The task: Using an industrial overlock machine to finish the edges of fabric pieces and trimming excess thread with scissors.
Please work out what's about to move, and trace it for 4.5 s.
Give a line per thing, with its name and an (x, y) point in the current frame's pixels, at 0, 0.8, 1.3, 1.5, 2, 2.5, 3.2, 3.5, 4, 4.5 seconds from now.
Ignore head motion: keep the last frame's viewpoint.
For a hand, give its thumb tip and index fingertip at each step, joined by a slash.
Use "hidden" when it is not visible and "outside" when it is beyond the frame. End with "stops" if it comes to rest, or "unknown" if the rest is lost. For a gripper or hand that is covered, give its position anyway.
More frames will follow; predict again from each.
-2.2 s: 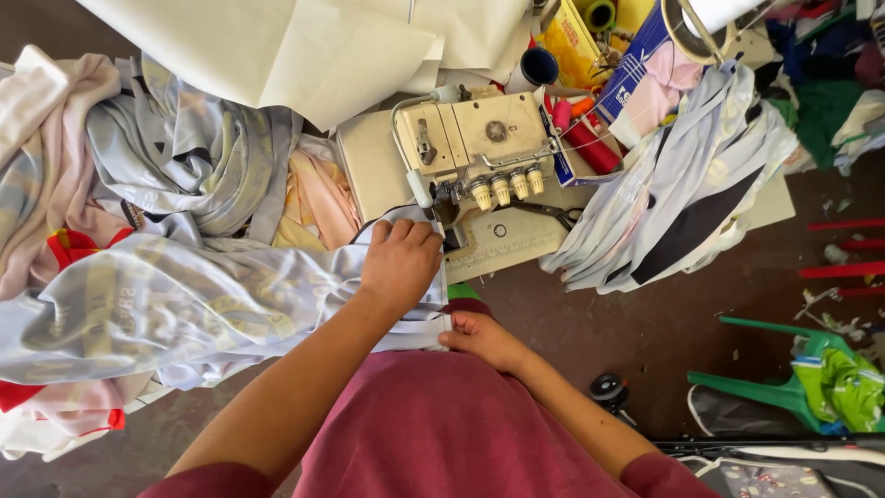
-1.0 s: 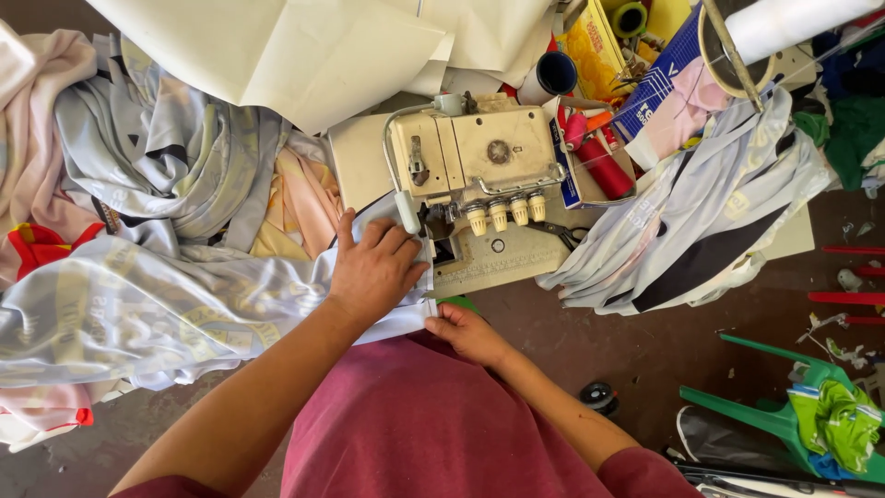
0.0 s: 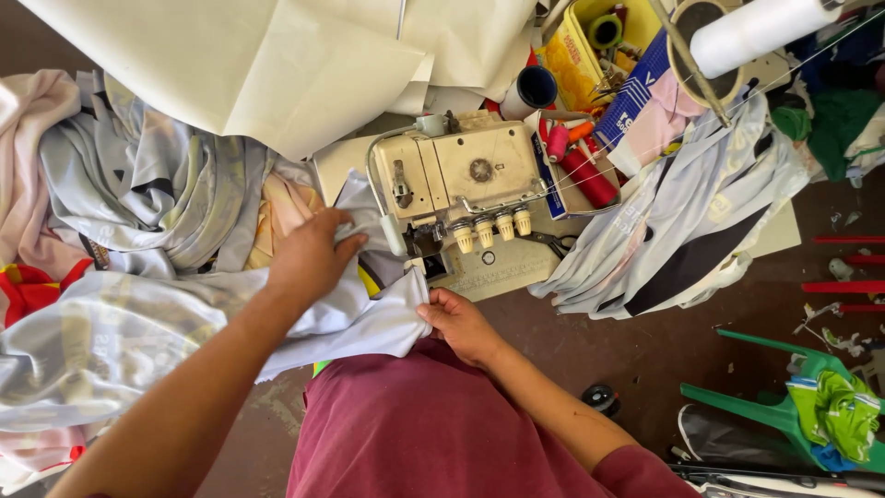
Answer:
pale blue jersey with black lettered panel: (187, 329) (191, 316) (206, 311) (205, 312) (195, 306) (191, 303) (170, 300) (137, 318) (111, 324) (97, 350)
black scissors: (548, 241) (548, 241) (548, 241) (548, 241) (548, 241) (548, 241) (548, 241) (547, 239) (489, 271) (488, 274)
left hand: (362, 242)/(347, 222) (399, 268)/(397, 269) (405, 275)/(410, 272) (402, 270)/(405, 268) (408, 272)/(407, 265) (413, 269)/(406, 262) (385, 237)/(365, 221) (326, 183)/(309, 175) (229, 263)/(212, 262) (204, 224)/(235, 207)
right hand: (419, 308)/(421, 309) (409, 315)/(409, 319) (409, 312)/(411, 319) (406, 309)/(409, 317) (401, 298)/(403, 306) (412, 286)/(407, 293) (447, 275)/(446, 275) (545, 256)/(551, 233) (508, 285)/(497, 261) (525, 270)/(506, 249)

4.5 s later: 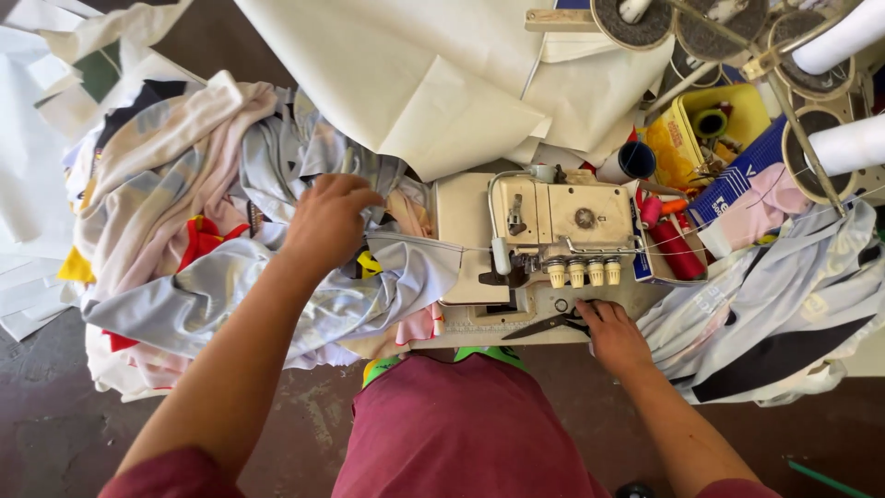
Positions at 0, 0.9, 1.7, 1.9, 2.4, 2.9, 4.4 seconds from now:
pale blue jersey with black lettered panel: (263, 293) (270, 299) (285, 309) (287, 315) (286, 319) (288, 319) (275, 311)
black scissors: (557, 321) (573, 323) (545, 403) (519, 402) (440, 429) (492, 396) (537, 332)
left hand: (351, 217)/(376, 209) (318, 338)/(315, 323) (298, 389)/(305, 371) (315, 376)/(321, 392) (338, 434)/(345, 437) (410, 432)/(409, 450) (415, 314)/(412, 306)
right hand: (595, 325)/(579, 301) (579, 327)/(567, 300) (561, 411)/(532, 391) (535, 406)/(507, 392) (459, 420)/(437, 418) (525, 395)/(501, 389) (561, 347)/(542, 339)

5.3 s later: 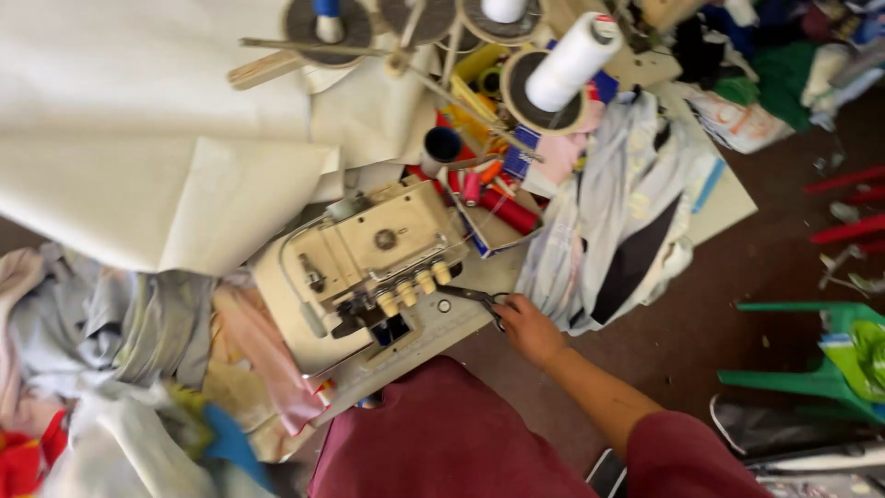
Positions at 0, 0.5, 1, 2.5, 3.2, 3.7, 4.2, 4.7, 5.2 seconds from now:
pale blue jersey with black lettered panel: (152, 450) (462, 408) (615, 239) hidden (550, 313) stops
pale blue jersey with yellow crest: (118, 329) (118, 329) (96, 331) outside outside (153, 443) (98, 464) (108, 461) (96, 466)
left hand: (164, 446)/(171, 428) (488, 431)/(506, 380) (132, 384)/(133, 362) outside unknown
right hand: (502, 318)/(495, 307) (603, 336)/(591, 305) (676, 202)/(676, 217) outside outside outside outside (258, 446)/(261, 410) (179, 403)/(185, 398)

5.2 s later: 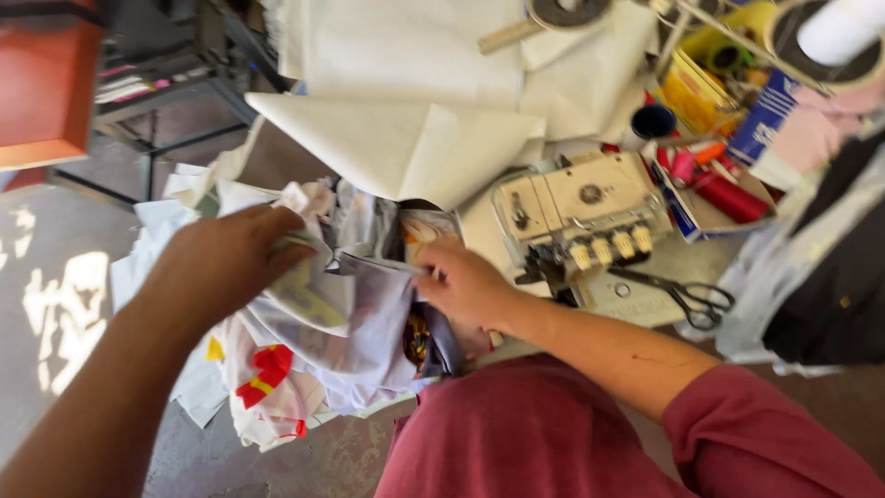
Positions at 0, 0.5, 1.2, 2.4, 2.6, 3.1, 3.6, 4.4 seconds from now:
pale blue jersey with yellow crest: (362, 307) (355, 243) (392, 295) (417, 300) (423, 301) (449, 302) (450, 290) (436, 291)
left hand: (306, 252)/(296, 233) (216, 310)/(203, 300) (447, 310)/(459, 286) (502, 360)/(498, 353) (496, 346)/(490, 345) (543, 325)/(540, 337) (632, 323)/(650, 284) (550, 320)/(531, 315)
right hand: (418, 280)/(422, 278) (405, 136)/(391, 125) (486, 369)/(468, 354) (536, 355)/(527, 325) (532, 357)/(519, 342) (557, 343)/(553, 345) (563, 334)/(551, 330) (559, 336)/(559, 339)

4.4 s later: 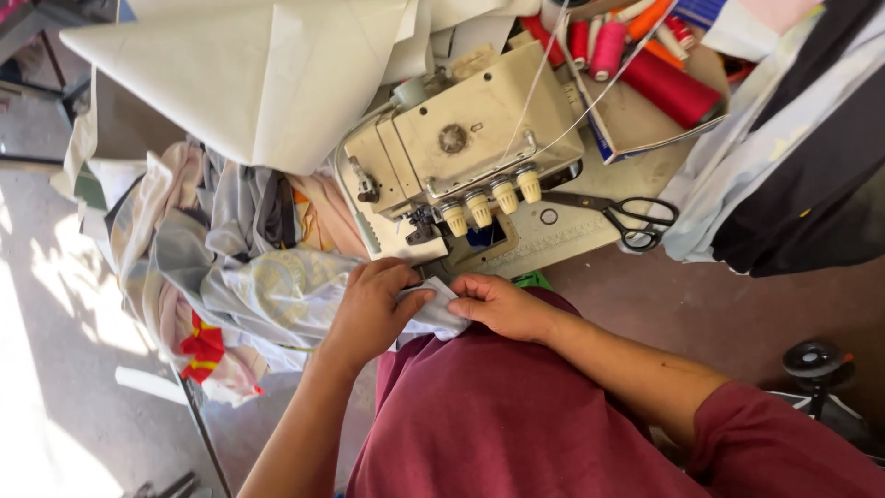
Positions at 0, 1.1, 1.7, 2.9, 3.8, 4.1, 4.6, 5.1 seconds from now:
pale blue jersey with yellow crest: (290, 290) (276, 275) (276, 286) (278, 284) (275, 293) (272, 289) (281, 273) (278, 273)
left hand: (433, 294)/(415, 288) (408, 232)/(399, 240) (408, 234)/(404, 239) (379, 201)/(387, 207) (381, 258)/(366, 255) (361, 247)/(342, 225) (415, 258)/(410, 258) (410, 232)/(395, 234)
right hand: (450, 305)/(452, 307) (441, 272)/(444, 278) (451, 293)/(451, 295) (457, 273)/(459, 283) (429, 301)/(431, 292) (453, 308)/(452, 315) (466, 299)/(468, 305) (468, 282)/(468, 284)

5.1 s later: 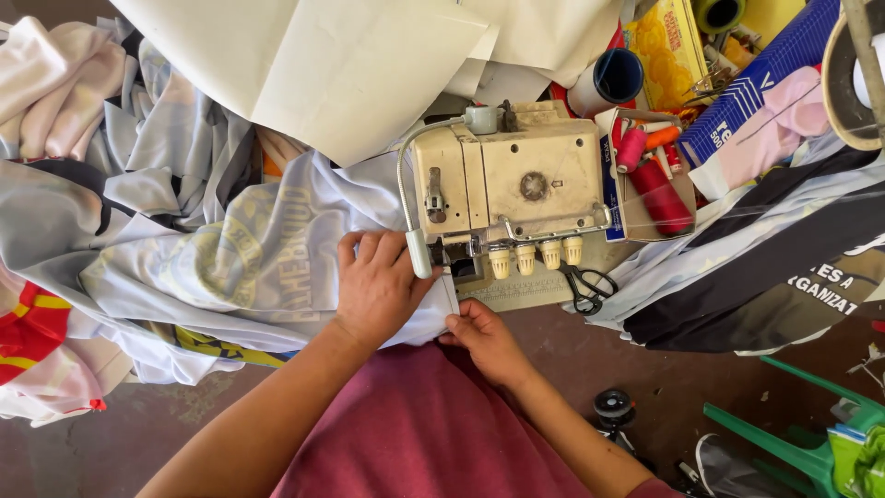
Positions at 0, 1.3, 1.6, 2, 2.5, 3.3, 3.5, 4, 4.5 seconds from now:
black scissors: (577, 278) (577, 278) (577, 278) (577, 278) (577, 278) (577, 278) (578, 281) (574, 281) (558, 299)
pale blue jersey with yellow crest: (235, 263) (241, 266) (242, 269) (245, 266) (236, 258) (209, 257) (196, 264) (218, 273) (183, 306)
left hand: (436, 261)/(416, 258) (438, 289)/(439, 287) (439, 291)/(436, 294) (440, 292)/(434, 297) (438, 282)/(429, 284) (400, 244)/(394, 232) (390, 294)/(382, 274) (321, 174)/(316, 159) (201, 398)/(213, 393)
right hand: (451, 318)/(449, 319) (441, 324)/(439, 328) (438, 318)/(438, 323) (431, 308)/(428, 314) (437, 294)/(430, 302) (522, 293)/(531, 283) (578, 303)/(582, 287) (579, 310)/(580, 276) (574, 336)/(569, 295)

